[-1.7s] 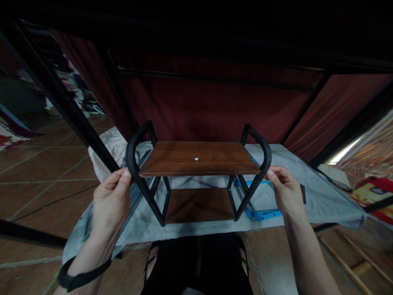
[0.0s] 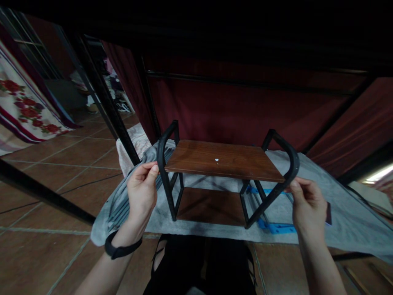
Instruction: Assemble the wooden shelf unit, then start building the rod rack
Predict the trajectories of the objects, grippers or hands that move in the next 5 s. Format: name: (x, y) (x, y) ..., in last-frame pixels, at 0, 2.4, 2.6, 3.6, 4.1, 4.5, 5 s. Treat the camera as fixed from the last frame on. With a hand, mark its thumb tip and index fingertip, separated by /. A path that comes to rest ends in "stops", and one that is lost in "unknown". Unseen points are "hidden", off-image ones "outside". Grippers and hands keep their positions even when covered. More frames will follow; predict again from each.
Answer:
right hand: (294, 183)/(292, 180) (294, 181)/(290, 182) (296, 180)/(290, 180) (273, 150)/(270, 153) (267, 147)/(267, 151) stops

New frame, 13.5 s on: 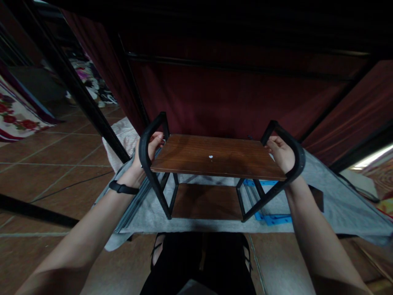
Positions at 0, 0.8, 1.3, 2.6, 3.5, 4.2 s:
left hand: (165, 134)/(163, 137) (166, 132)/(164, 136) (167, 134)/(165, 137) (141, 168)/(139, 162) (145, 168)/(143, 162) (145, 168)/(142, 161)
right hand: (267, 139)/(268, 143) (266, 141)/(268, 145) (264, 138)/(267, 143) (303, 182)/(294, 179) (298, 181)/(291, 178) (300, 179)/(295, 178)

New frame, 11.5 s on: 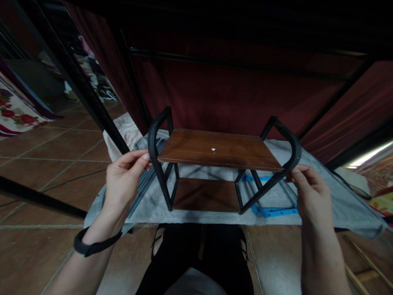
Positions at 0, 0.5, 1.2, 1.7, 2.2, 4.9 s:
left hand: (151, 156)/(149, 151) (149, 156)/(148, 150) (151, 157)/(147, 151) (152, 159)/(147, 153) (149, 164)/(151, 154) (148, 159)/(152, 155)

